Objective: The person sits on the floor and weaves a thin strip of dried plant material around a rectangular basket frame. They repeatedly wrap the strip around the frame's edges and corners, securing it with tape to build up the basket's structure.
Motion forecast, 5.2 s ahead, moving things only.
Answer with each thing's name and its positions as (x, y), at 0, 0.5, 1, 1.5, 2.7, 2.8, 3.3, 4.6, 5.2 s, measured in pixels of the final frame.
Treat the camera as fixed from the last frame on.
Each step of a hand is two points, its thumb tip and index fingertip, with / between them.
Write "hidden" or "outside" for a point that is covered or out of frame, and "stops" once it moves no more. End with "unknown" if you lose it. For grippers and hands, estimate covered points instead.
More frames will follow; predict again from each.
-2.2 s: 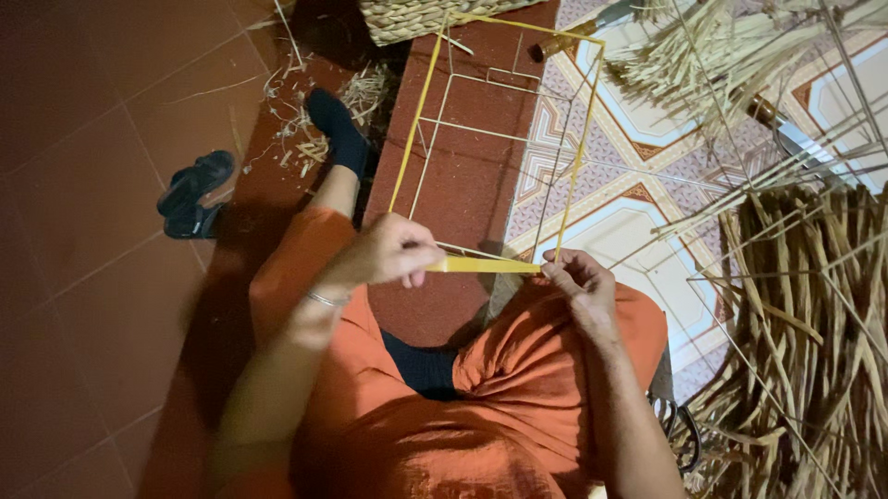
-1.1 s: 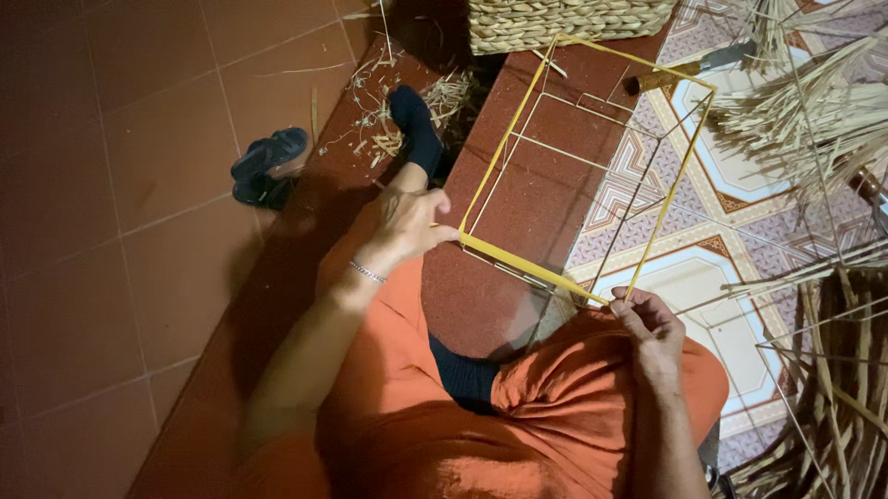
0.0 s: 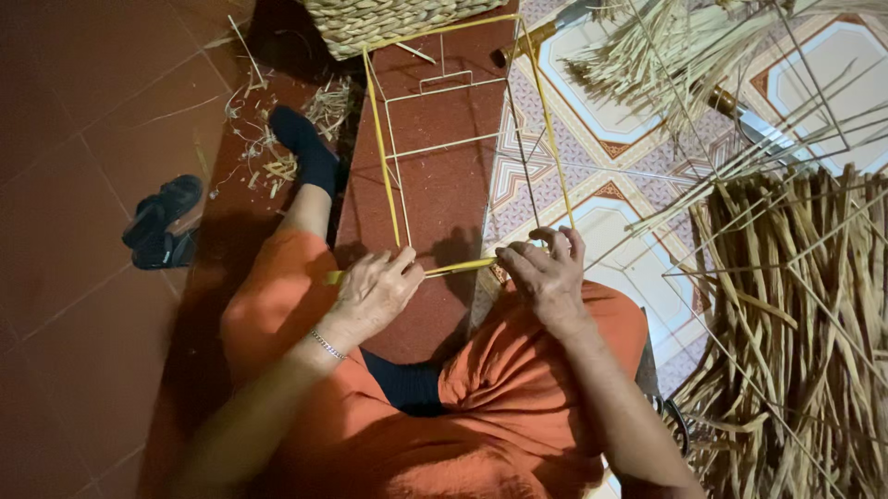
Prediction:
right hand: (504, 262)/(502, 248) (562, 249)/(554, 232) (547, 254)/(507, 240) (494, 268)/(494, 259) (405, 207)/(412, 221) (405, 200)/(402, 210) (396, 165)/(388, 182) (389, 80)/(398, 92) (394, 137)/(401, 133)

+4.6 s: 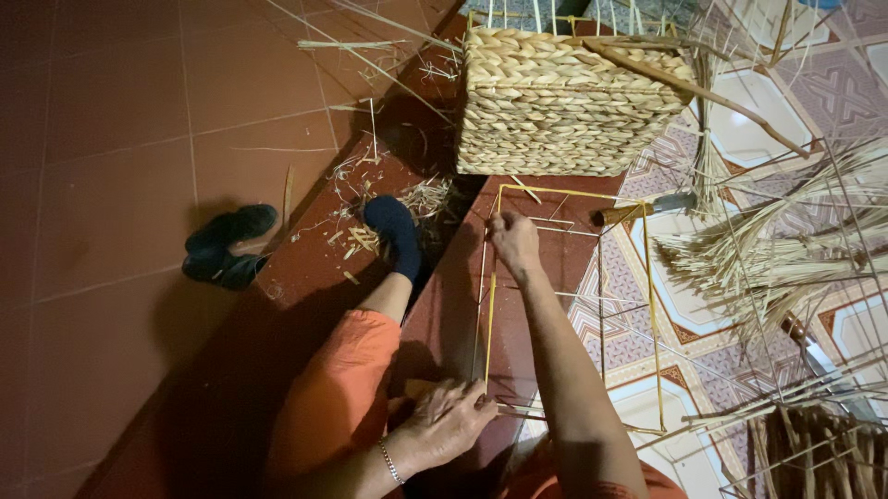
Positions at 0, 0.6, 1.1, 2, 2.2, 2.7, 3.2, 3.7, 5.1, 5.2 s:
roll of yellow tape: (408, 406) (420, 394) (421, 402) (422, 408) (422, 407) (428, 414) (428, 409) (430, 418) stops
left hand: (480, 415)/(485, 410) (491, 414)/(477, 411) (480, 409)/(482, 404) (489, 412)/(483, 409) (489, 410)/(485, 407) (497, 418)/(492, 410) (501, 430)/(491, 421) (502, 427)/(498, 422) (441, 428)/(442, 427) (446, 429)/(447, 423)
right hand: (494, 214)/(495, 222) (482, 262)/(486, 259) (640, 301)/(644, 295) (638, 336)/(629, 341) (654, 420)/(653, 419) (570, 430)/(561, 412) (579, 409)/(561, 409) (648, 411)/(633, 404) (508, 421)/(511, 413) (508, 420)/(510, 411)

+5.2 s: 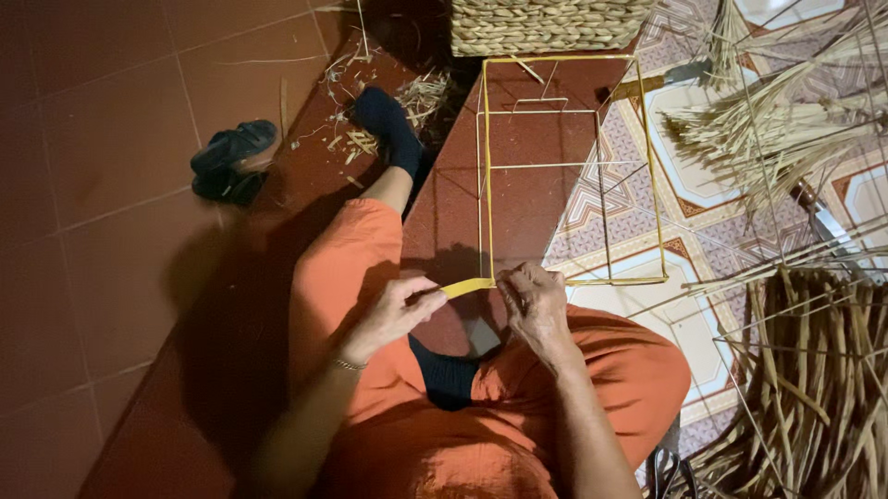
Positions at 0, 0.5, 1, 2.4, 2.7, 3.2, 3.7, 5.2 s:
rectangular wire basket frame: (565, 173) (571, 180) (599, 171) (594, 191) (600, 192) (592, 192) (559, 180) (524, 165)
roll of yellow tape: (427, 295) (460, 291) (528, 284) (449, 259) (444, 261) (434, 262) (463, 286) hidden
left hand: (442, 299)/(445, 297) (468, 286)/(456, 304) (496, 267)/(521, 287) (500, 269)/(454, 264) (501, 253)/(507, 259) (495, 268)/(495, 271) (532, 304)/(517, 308) (594, 291)/(588, 285)
right hand: (501, 287)/(502, 278) (497, 270)/(503, 270) (632, 268)/(616, 266) (622, 300)/(619, 302) (625, 307)/(642, 299) (602, 303)/(617, 308) (648, 272)/(651, 262) (626, 252)/(598, 256)

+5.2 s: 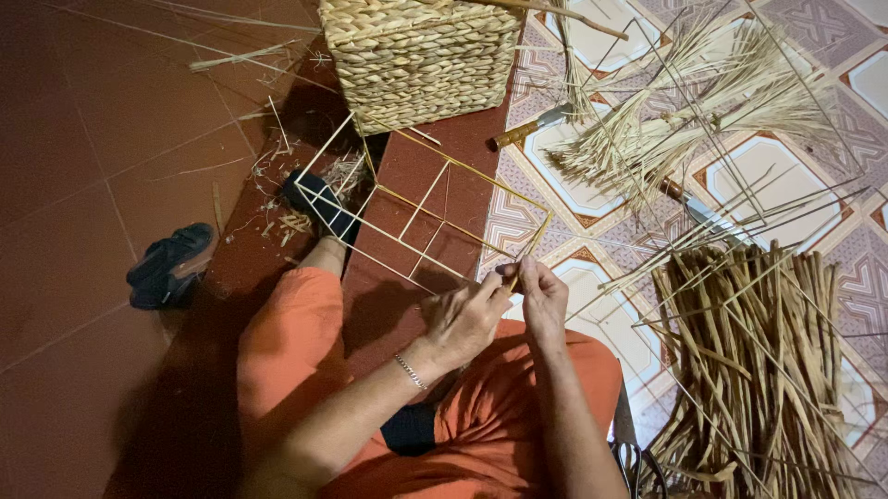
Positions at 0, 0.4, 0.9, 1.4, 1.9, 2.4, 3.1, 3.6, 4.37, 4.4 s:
rectangular wire basket frame: (423, 211) (433, 211) (437, 220) (439, 222) (471, 226) (495, 233) (501, 225) (498, 230) (491, 241) (492, 240)
roll of yellow tape: hidden hidden (500, 325) (480, 312) (501, 297) (396, 275) (334, 234) (335, 241) hidden hidden
left hand: (504, 299)/(499, 295) (509, 314)/(515, 272) (502, 380)/(497, 333) (491, 361)/(478, 349) (521, 308)/(497, 303) (410, 262)/(402, 278) (374, 235)/(335, 238) (374, 239)/(370, 228) (381, 286)/(379, 283) (382, 286)/(380, 281)
right hand: (528, 262)/(509, 271) (530, 276)/(521, 276) (539, 274)/(529, 278) (541, 273)/(529, 278) (584, 286)/(581, 282) (616, 278)/(614, 274) (627, 277)/(627, 280) (624, 278)/(623, 278) (606, 258)/(612, 248) (598, 258)/(601, 248)

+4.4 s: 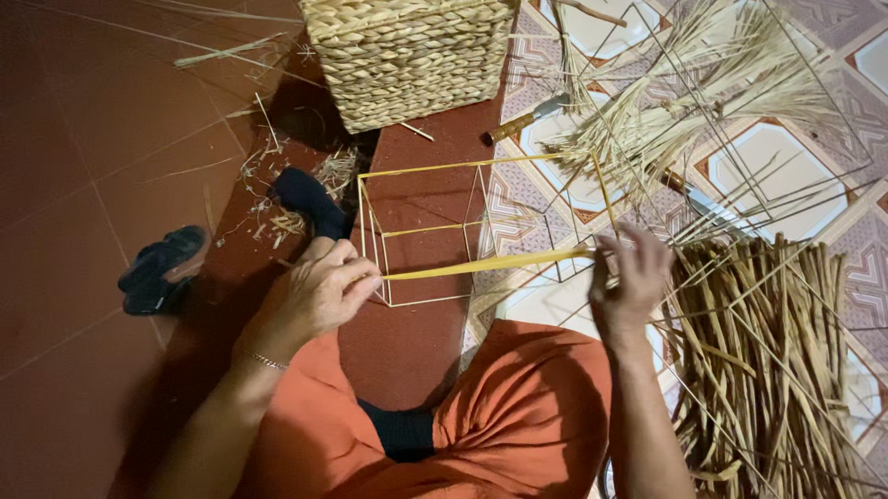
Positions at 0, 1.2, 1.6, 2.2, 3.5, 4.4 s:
rectangular wire basket frame: (486, 231) (488, 232) (470, 225) (459, 239) (460, 238) (492, 222)
left hand: (374, 280)/(372, 275) (386, 279)/(382, 277) (388, 271)/(393, 275) (401, 272)/(390, 273) (406, 278)/(396, 279) (391, 274)/(393, 277)
right hand: (595, 247)/(597, 237) (613, 254)/(616, 246) (512, 263)/(514, 252) (518, 258)/(525, 259) (481, 269)/(495, 266) (412, 275)/(418, 270)

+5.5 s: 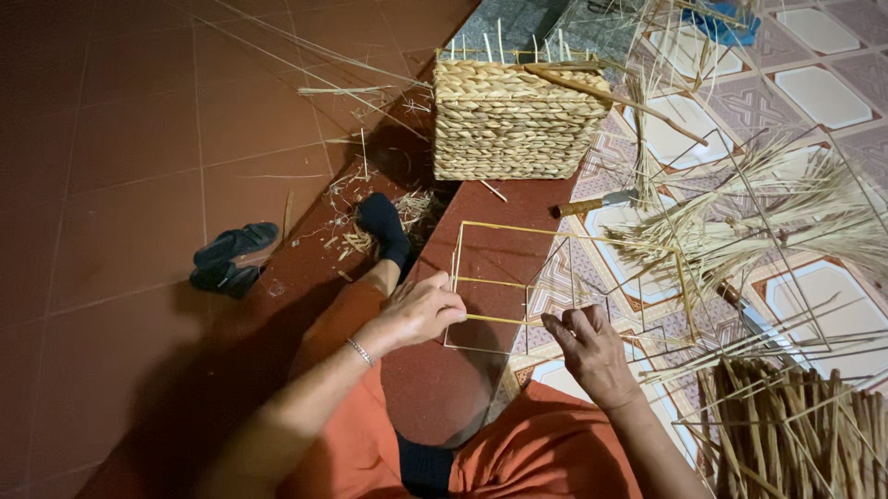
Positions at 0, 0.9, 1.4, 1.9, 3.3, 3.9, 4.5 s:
rectangular wire basket frame: (566, 291) (566, 294) (563, 291) (556, 288) (538, 275) (522, 277) (535, 275)
roll of yellow tape: hidden (434, 310) (421, 323) (427, 328) (559, 290) (516, 314) (416, 288)
left hand: (462, 314)/(458, 313) (453, 312)/(462, 280) (430, 308)/(432, 308) (442, 314)/(429, 310) (510, 271)/(537, 275) (499, 295)/(505, 305) (440, 285)/(417, 287)
right hand: (569, 335)/(544, 314) (579, 332)/(568, 321) (557, 329)/(567, 333) (547, 331)/(561, 299) (650, 293)/(644, 310) (618, 326)/(614, 330) (633, 322)/(631, 319)

